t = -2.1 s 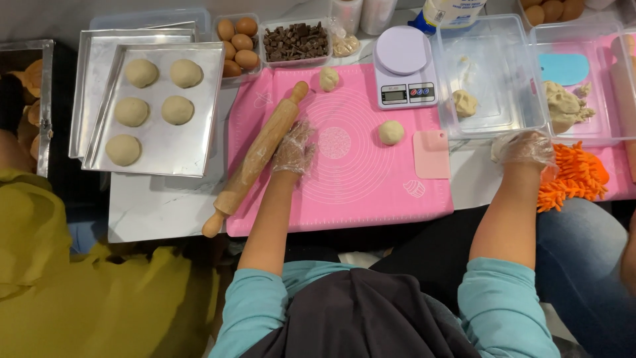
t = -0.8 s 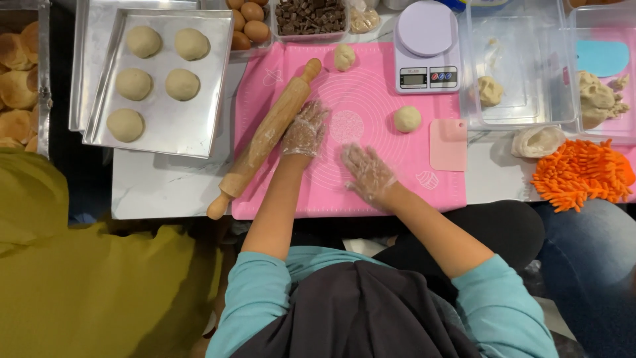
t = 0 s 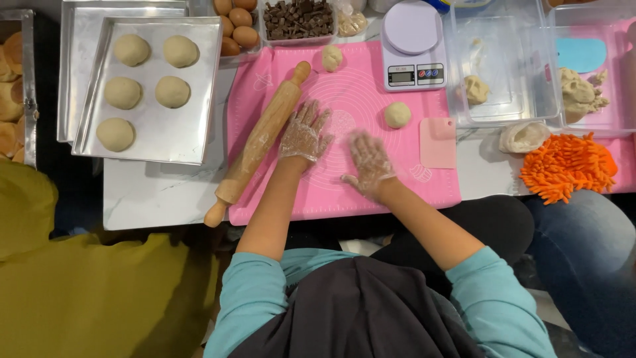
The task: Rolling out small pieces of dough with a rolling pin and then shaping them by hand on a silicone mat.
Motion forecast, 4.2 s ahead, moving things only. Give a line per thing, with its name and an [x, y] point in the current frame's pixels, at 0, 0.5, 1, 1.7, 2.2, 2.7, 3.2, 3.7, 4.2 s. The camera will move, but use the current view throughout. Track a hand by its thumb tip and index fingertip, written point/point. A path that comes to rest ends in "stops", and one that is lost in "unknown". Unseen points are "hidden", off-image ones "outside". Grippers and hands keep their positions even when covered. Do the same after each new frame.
smooth round dough ball: [397, 115] hidden hidden hidden hidden hidden [398, 141] [392, 148] [386, 154]
left hand: [331, 139]/[329, 113] [325, 136]/[323, 114] [320, 129]/[318, 110] stops
right hand: [340, 185]/[351, 145] [376, 125]/[388, 102] [349, 178]/[352, 159] [359, 172]/[362, 160] [365, 147]/[376, 132] [357, 177]/[355, 170] [372, 142]/[385, 127] [358, 170]/[354, 150] [368, 160]/[370, 146]

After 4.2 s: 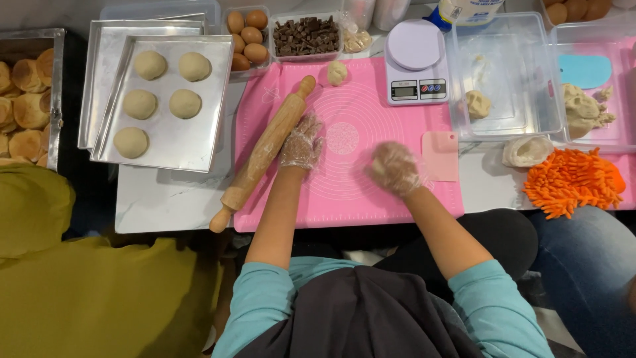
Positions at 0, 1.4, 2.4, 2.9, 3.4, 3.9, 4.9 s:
right hand: [369, 169]/[370, 156] [365, 169]/[371, 149] [369, 170]/[374, 160] [364, 156]/[375, 135] [364, 174]/[368, 155] [361, 161]/[364, 141] [371, 153]/[377, 137]

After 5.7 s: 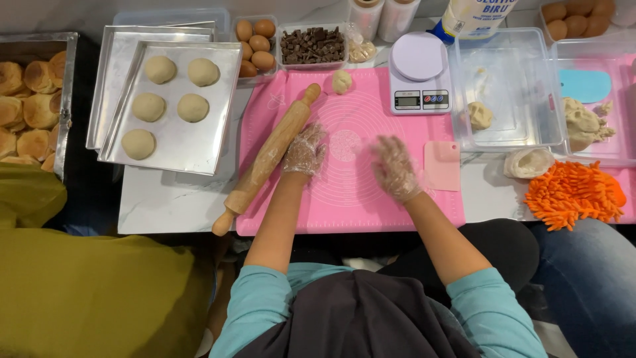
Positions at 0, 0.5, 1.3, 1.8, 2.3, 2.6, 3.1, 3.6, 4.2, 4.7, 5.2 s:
smooth round dough ball: hidden hidden [397, 164] [389, 172] [382, 180] hidden hidden hidden hidden [377, 176] hidden
right hand: [368, 162]/[370, 148] [364, 182]/[363, 171] [375, 170]/[382, 159] [371, 166]/[374, 150] [369, 180]/[372, 172] [362, 177]/[361, 163] [389, 167]/[389, 163] [366, 174]/[362, 160] [376, 160]/[381, 144] [366, 181]/[363, 168] [375, 159]/[383, 150]

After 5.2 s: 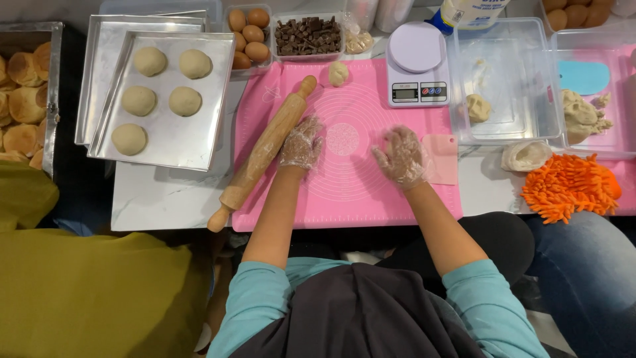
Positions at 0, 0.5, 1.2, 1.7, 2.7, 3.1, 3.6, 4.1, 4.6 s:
left hand: [320, 139]/[323, 125] [320, 139]/[323, 125] [342, 170]/[354, 130] [351, 169]/[343, 125] [346, 171]/[351, 131] stops
right hand: [371, 153]/[379, 142] [358, 168]/[357, 157] [360, 172]/[393, 137] [354, 168]/[386, 129] [345, 178]/[378, 139] [344, 188]/[344, 151] [357, 192]/[350, 161] [359, 165]/[374, 130] [354, 167]/[369, 129]

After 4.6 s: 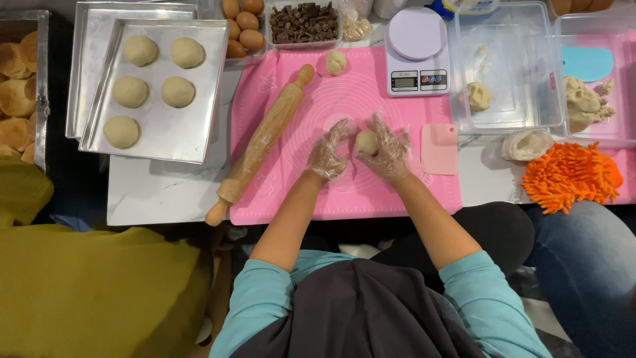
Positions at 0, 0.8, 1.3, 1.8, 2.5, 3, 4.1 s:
left hand: [343, 159]/[347, 120] [344, 164]/[350, 119] [343, 167]/[350, 124] [358, 162]/[361, 119] [345, 164]/[350, 124] [346, 167]/[353, 124] [349, 164]/[353, 131]

